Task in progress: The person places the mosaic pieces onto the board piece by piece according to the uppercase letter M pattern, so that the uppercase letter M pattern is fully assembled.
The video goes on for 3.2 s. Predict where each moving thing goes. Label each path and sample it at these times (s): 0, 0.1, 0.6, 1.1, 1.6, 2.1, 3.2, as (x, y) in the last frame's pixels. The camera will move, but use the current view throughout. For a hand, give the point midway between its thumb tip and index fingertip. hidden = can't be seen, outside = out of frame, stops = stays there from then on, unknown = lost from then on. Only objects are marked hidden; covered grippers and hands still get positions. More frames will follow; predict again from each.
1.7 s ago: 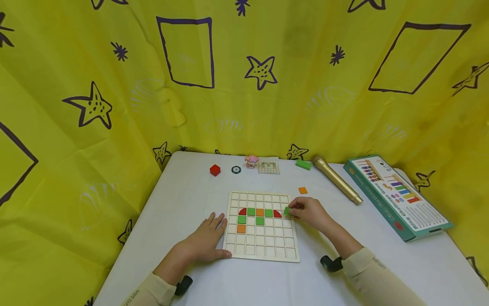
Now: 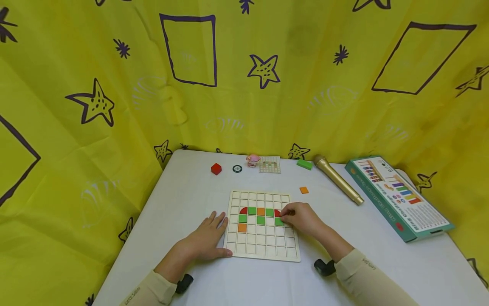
orange square mosaic tile: (304, 190) (304, 190) (304, 190) (304, 191) (304, 192) (305, 192) (289, 214)
right hand: (284, 219) (286, 217) (301, 200) (307, 192) (307, 191) (309, 190) (294, 213)

